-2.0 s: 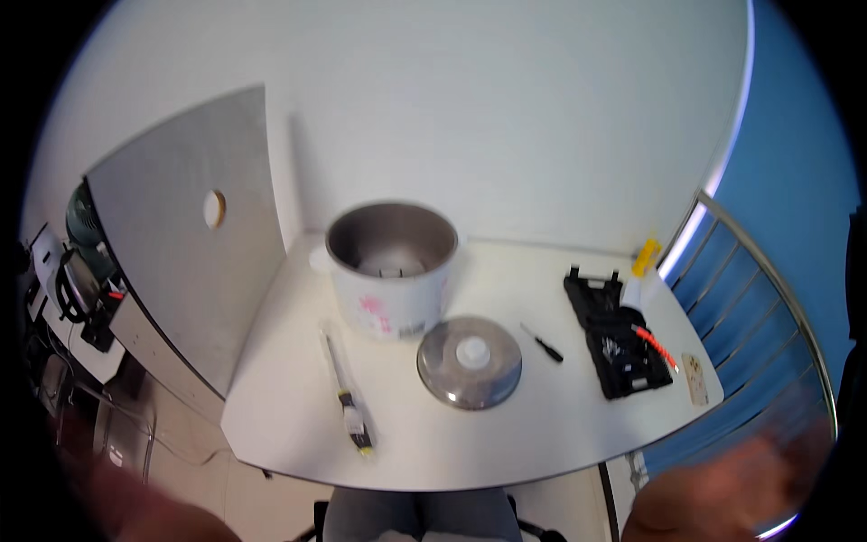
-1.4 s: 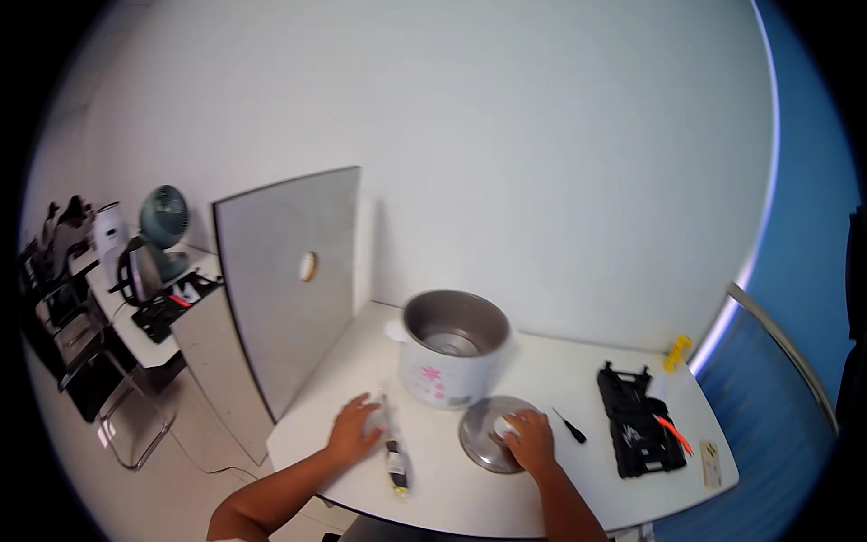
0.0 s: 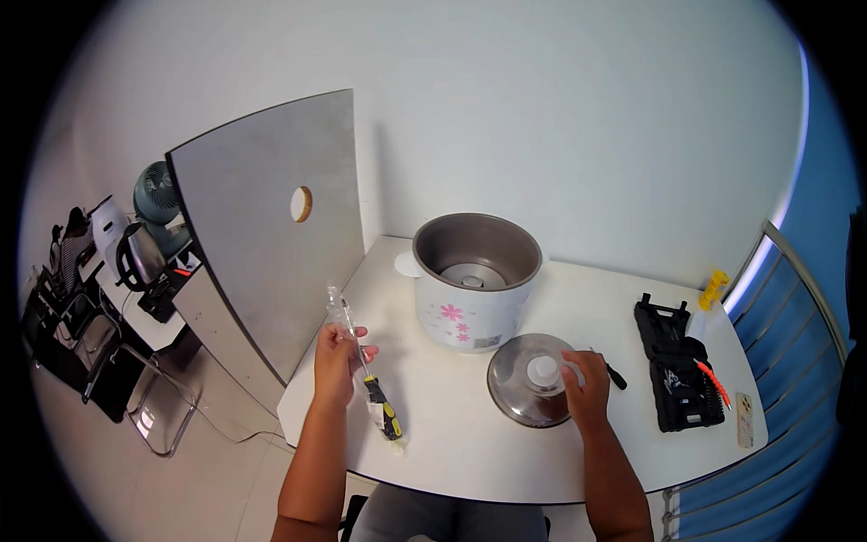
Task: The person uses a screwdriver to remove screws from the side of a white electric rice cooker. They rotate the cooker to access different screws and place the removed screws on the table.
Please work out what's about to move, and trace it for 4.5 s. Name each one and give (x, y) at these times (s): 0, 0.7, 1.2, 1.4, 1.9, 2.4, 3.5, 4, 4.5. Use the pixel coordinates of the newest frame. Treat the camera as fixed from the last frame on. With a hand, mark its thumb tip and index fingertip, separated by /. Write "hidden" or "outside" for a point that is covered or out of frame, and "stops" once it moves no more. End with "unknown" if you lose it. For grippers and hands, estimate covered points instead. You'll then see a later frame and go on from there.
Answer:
yellow and black screwdriver in plastic wrap: (370, 379) (432, 451) (450, 466) (456, 468) (454, 452) (460, 454) (489, 460) (501, 471) (500, 470)
left hand: (351, 336)/(350, 324) (398, 387)/(415, 377) (417, 423)/(427, 384) (423, 423)/(432, 383) (374, 382)/(406, 370) (407, 406)/(437, 396) (449, 430)/(478, 438) (455, 436)/(485, 435) (484, 460)/(509, 459)
right hand: (564, 371)/(566, 356) (449, 496)/(439, 464) (464, 515)/(469, 480) (464, 517)/(473, 479) (468, 492)/(489, 463) (471, 492)/(490, 463) (513, 497)/(520, 469) (526, 507)/(534, 478) (519, 508)/(528, 477)

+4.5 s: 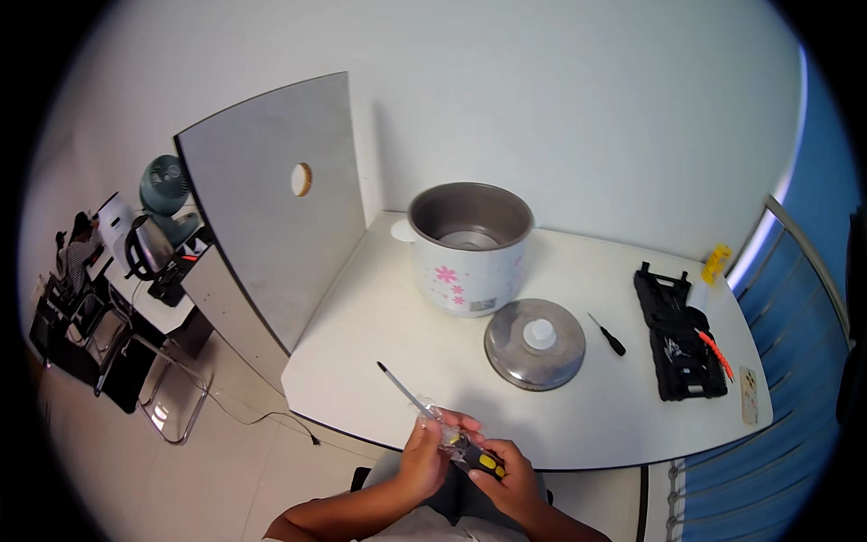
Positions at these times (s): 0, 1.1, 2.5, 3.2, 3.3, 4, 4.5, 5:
round metal lid with white knob: (535, 344) (535, 344) (543, 343) (581, 289) stops
yellow and black screwdriver in plastic wrap: (446, 431) (758, 378) (739, 379) stops
left hand: (427, 419)/(455, 422) (335, 358)/(344, 349) (430, 275)/(402, 245) (441, 284)/(413, 245) (440, 280)/(413, 242) (329, 514)/(326, 489) (328, 522)/(317, 496) (334, 506)/(323, 482)
right hand: (469, 473)/(480, 444) (742, 404)/(759, 390) (547, 341)/(542, 317) (541, 350)/(535, 320) (516, 446)/(504, 431) (570, 526)/(569, 535) outside/(555, 537) (560, 535)/(559, 531)

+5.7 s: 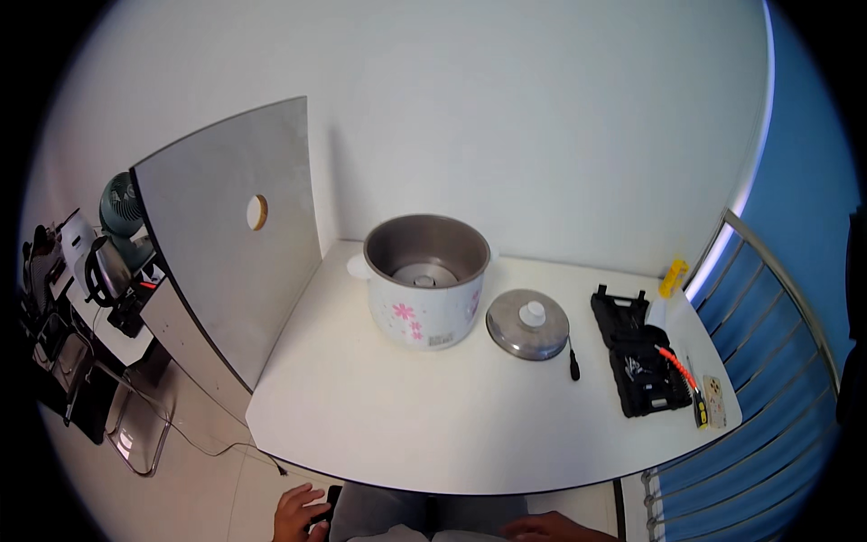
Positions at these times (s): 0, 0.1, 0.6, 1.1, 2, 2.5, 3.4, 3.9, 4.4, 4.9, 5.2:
white rice cooker with pink flowers: (427, 280) (427, 280) (435, 281) (439, 270) (434, 310) (431, 310) (439, 309) (438, 310) (399, 322) (397, 313) (412, 311)
small black screwdriver: (572, 356) (572, 356) (572, 356) (572, 356) (572, 356) (572, 356) (596, 344) (557, 342) (531, 343) (498, 331) (521, 326)
left hand: (327, 520)/(319, 492) (327, 478)/(318, 449) (398, 312)/(375, 276) (384, 302)/(372, 262) (355, 342)/(357, 297) (358, 344)/(359, 298) (365, 301)/(355, 257) (437, 280)/(440, 259) (343, 322)/(357, 283) (337, 345)/(341, 294) (372, 343)/(377, 305)
right hand: (516, 534)/(508, 522) (528, 490)/(515, 477) (466, 324)/(494, 300) (514, 280)/(496, 288) (521, 313)/(498, 308) (525, 331)/(516, 310) (596, 354)/(598, 346) (560, 354)/(556, 338) (526, 361)/(522, 343) (488, 343)/(487, 325) (510, 338)/(512, 318)

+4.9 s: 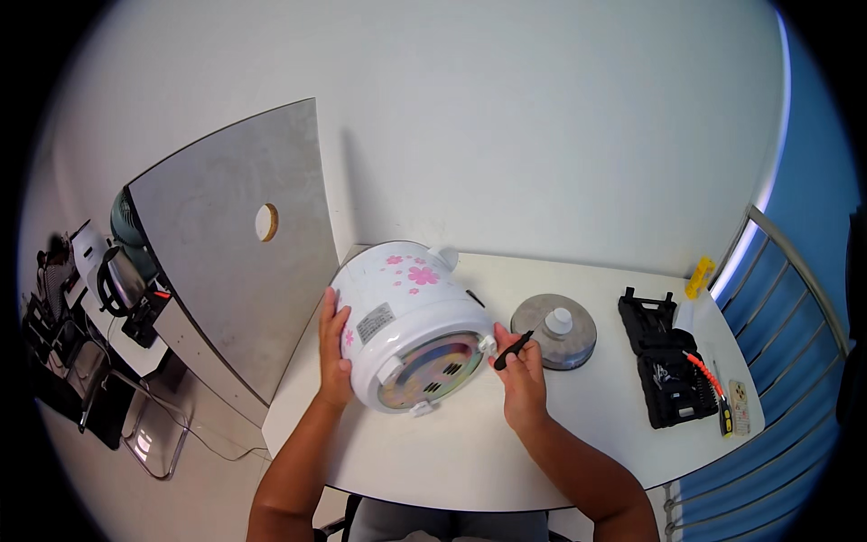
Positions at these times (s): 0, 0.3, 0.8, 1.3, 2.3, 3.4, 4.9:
white rice cooker with pink flowers: (412, 328) (428, 325) (431, 320) (424, 325) (401, 333) (438, 345) (444, 326)
small black screwdriver: (519, 344) (543, 338) (540, 342) (530, 353) (463, 439) (441, 479) (509, 357)
left hand: (348, 364)/(352, 308) (385, 361)/(391, 321) (397, 348)/(401, 335) (355, 352)/(355, 315) (311, 370)/(319, 315) (409, 374)/(432, 299) (438, 324)/(441, 279)
right hand: (509, 357)/(508, 337) (532, 351)/(534, 329) (532, 352)/(534, 331) (517, 368)/(517, 345) (462, 419)/(457, 413) (440, 455)/(438, 453) (528, 377)/(532, 358)

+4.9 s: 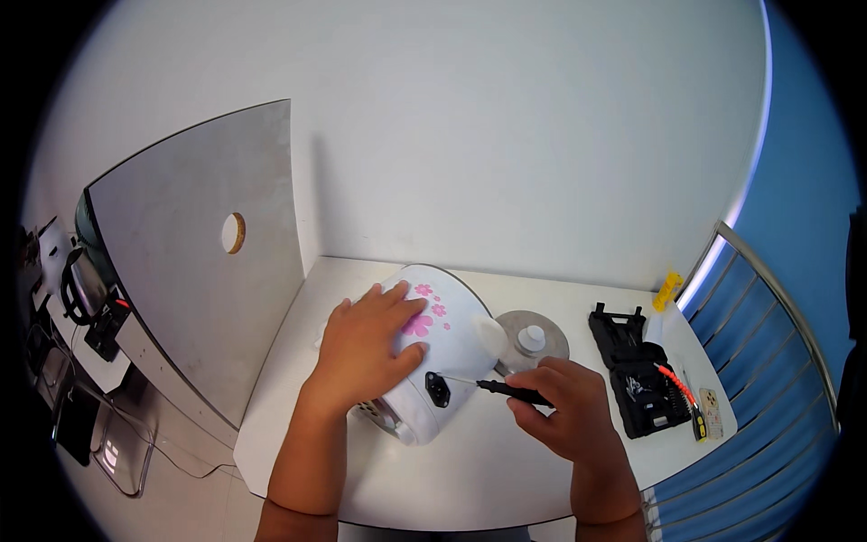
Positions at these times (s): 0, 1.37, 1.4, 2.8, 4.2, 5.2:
white rice cooker with pink flowers: (420, 352) (420, 357) (421, 356) (434, 363) (439, 367) (443, 367)
small black screwdriver: (496, 388) (499, 387) (500, 388) (523, 421) (510, 426) (519, 429)
left hand: (414, 350)/(416, 303) (428, 365)/(437, 314) (429, 365)/(436, 314) (460, 385)/(453, 323) (468, 356)/(437, 283) (466, 355)/(440, 285)
right hand: (512, 404)/(516, 386) (519, 398)/(518, 381) (519, 401)/(518, 384) (532, 429)/(538, 431) (527, 442)/(540, 436) (536, 440)/(524, 446)

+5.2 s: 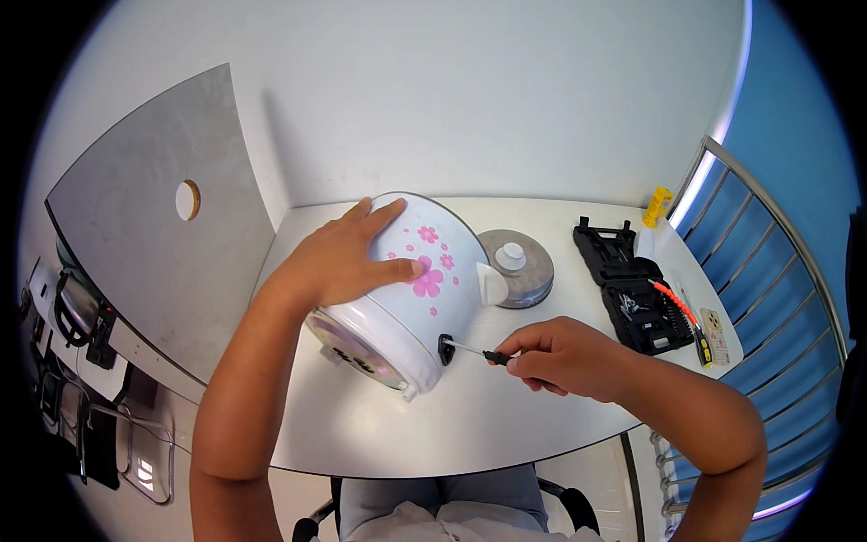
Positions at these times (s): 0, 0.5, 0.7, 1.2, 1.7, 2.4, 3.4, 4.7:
white rice cooker with pink flowers: (401, 293) (403, 294) (406, 296) (401, 293) (382, 285) stops
small black screwdriver: (490, 355) (495, 355) (498, 357) (497, 356) (492, 334) (487, 339) stops
left hand: (420, 275)/(390, 207) (427, 276)/(393, 207) (430, 282)/(398, 209) (420, 255)/(402, 208) (387, 241)/(365, 201) stops
right hand: (510, 367)/(500, 375) (505, 359)/(511, 383) (509, 359)/(511, 385) (508, 362)/(509, 385) (500, 337)/(507, 362) (493, 343)/(515, 353) (502, 338)/(514, 345) (499, 341)/(516, 343)

